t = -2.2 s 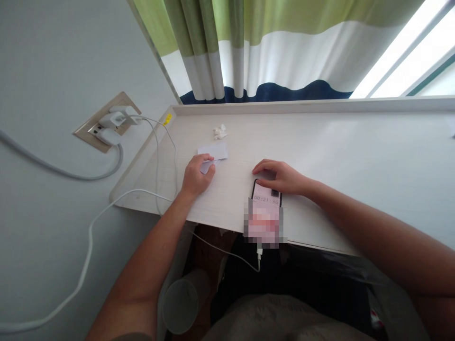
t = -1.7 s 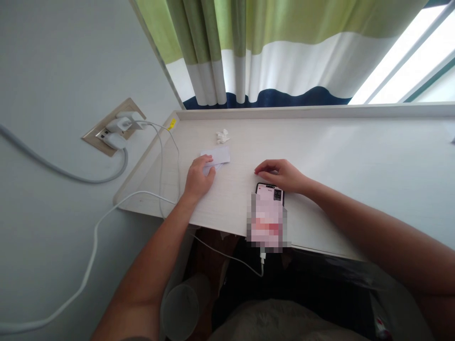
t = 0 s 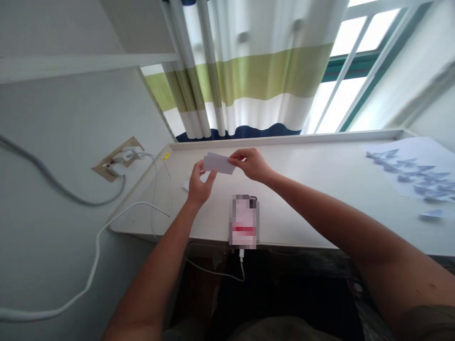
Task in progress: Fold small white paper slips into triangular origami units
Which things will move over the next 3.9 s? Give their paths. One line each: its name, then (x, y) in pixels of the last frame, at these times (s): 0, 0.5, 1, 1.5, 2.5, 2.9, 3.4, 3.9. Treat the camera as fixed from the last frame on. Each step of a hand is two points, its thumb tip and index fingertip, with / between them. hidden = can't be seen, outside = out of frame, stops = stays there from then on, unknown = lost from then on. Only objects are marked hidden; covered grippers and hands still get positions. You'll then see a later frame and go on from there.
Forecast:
white paper slip: (220, 164) (315, 158) (302, 154) (279, 159) (276, 170) (278, 172) (283, 175) (285, 168)
white paper slip: hidden hidden (276, 162) (274, 172) hidden hidden hidden hidden
left hand: (215, 170)/(207, 162) (315, 156)/(297, 146) (271, 157)/(263, 156) (266, 155)/(261, 155) (277, 170)/(273, 159) (279, 173)/(275, 160) (284, 176)/(277, 177) (279, 171)/(272, 174)
right hand: (226, 160)/(228, 163) (336, 155)/(324, 161) (304, 146)/(306, 156) (284, 158)/(280, 161) (282, 166)/(277, 165) (280, 169)/(278, 172) (283, 167)/(279, 172) (288, 159)/(284, 164)

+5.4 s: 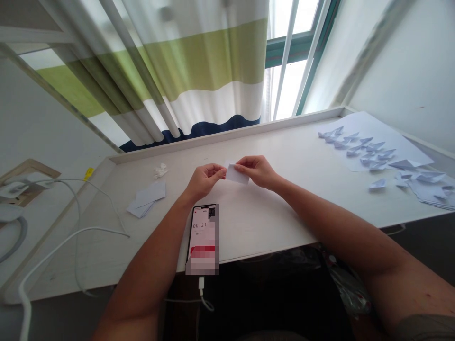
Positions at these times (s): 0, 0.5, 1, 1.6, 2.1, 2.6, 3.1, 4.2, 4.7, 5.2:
left hand: (228, 170)/(226, 174) (231, 169)/(229, 174) (231, 171)/(226, 180) (234, 173)/(229, 179) (232, 173)/(227, 178) (234, 174)/(230, 179) (232, 173)/(228, 178) (231, 174)/(228, 169) (233, 175)/(230, 177) (237, 178)/(234, 180)
right hand: (232, 166)/(234, 170) (236, 158)/(236, 164) (232, 163)/(235, 172) (234, 160)/(236, 171) (228, 169)/(237, 179) (230, 166)/(233, 176) (229, 171)/(234, 178) (232, 173)/(231, 168) (229, 174)/(232, 178) (229, 172)/(234, 179)

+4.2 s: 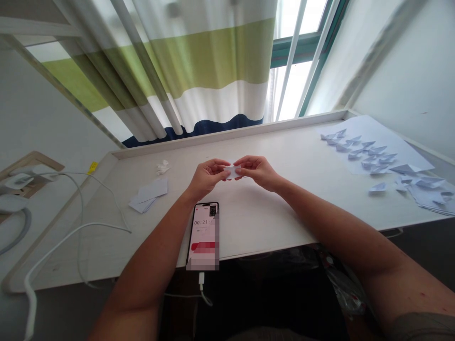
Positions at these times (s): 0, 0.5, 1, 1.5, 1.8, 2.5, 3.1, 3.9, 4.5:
left hand: (233, 173)/(231, 167) (236, 173)/(232, 176) (240, 176)/(236, 179) (236, 169)/(233, 174) (233, 164)/(232, 173) (233, 165)/(229, 177) (237, 171)/(235, 175) (237, 168)/(239, 171) (242, 173)/(246, 171)
right hand: (234, 171)/(233, 167) (231, 172)/(235, 177) (232, 171)/(236, 178) (233, 173)/(235, 174) (234, 171)/(232, 166) stops

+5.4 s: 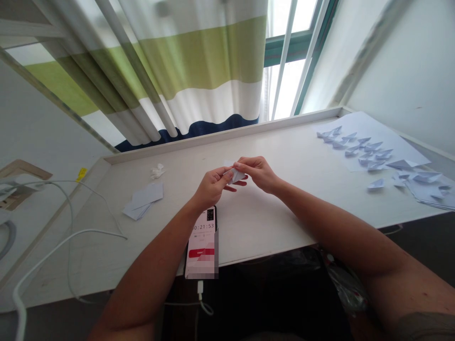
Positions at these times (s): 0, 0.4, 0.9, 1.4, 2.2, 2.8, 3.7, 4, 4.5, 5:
left hand: (238, 171)/(242, 172) (236, 169)/(235, 170) (237, 172)/(233, 176) (238, 174)/(234, 177) (236, 173)/(234, 167) (241, 177)/(237, 166) (237, 174)/(234, 173) (238, 175)/(234, 174) (238, 174)/(235, 180) (239, 174)/(232, 178)
right hand: (233, 164)/(237, 176) (232, 167)/(233, 171) (230, 170)/(233, 175) (227, 171)/(233, 176) (228, 166)/(233, 171) (228, 170)/(234, 168) (229, 170)/(232, 171) (227, 172)/(231, 172) (231, 165)/(233, 172) (231, 167)/(235, 174)

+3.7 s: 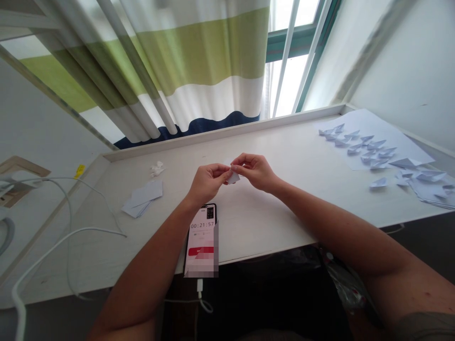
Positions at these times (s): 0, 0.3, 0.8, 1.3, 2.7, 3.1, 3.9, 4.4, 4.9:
white paper slip: (233, 175) (232, 176) (234, 175) (233, 174) (230, 165) (232, 168) (233, 170) (233, 172) (227, 170)
left hand: (238, 172)/(234, 171) (238, 173)/(234, 172) (238, 172)/(235, 178) (239, 172)/(232, 176) (236, 172)/(235, 170) (237, 174)/(233, 167) (232, 168)/(232, 167) (236, 170)/(234, 172) (230, 165)/(227, 171)
right hand: (230, 167)/(232, 169) (228, 169)/(231, 170) (231, 162)/(233, 170) (231, 165)/(235, 171) (224, 169)/(234, 171) (229, 168)/(231, 171) (236, 166)/(235, 170) (230, 166)/(231, 169) (231, 179)/(227, 173)

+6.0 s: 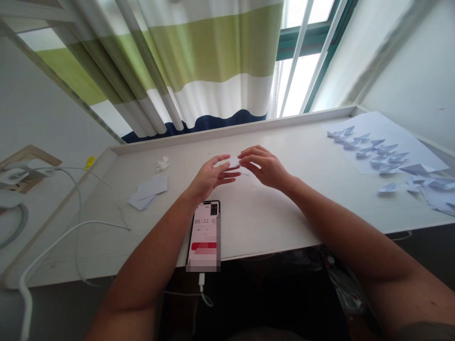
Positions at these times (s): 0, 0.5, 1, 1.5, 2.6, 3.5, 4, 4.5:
left hand: (234, 162)/(234, 158) (237, 165)/(233, 160) (241, 168)/(236, 160) (242, 170)/(238, 160) (240, 167)/(236, 165) (238, 162)/(231, 163) (237, 161)/(230, 160) (238, 167)/(234, 158)
right hand: (240, 166)/(237, 169) (239, 164)/(239, 168) (235, 167)/(237, 163) (236, 170)/(238, 159) (237, 164)/(237, 166) (237, 165)/(236, 161) (240, 164)/(243, 159) (237, 166)/(236, 162)

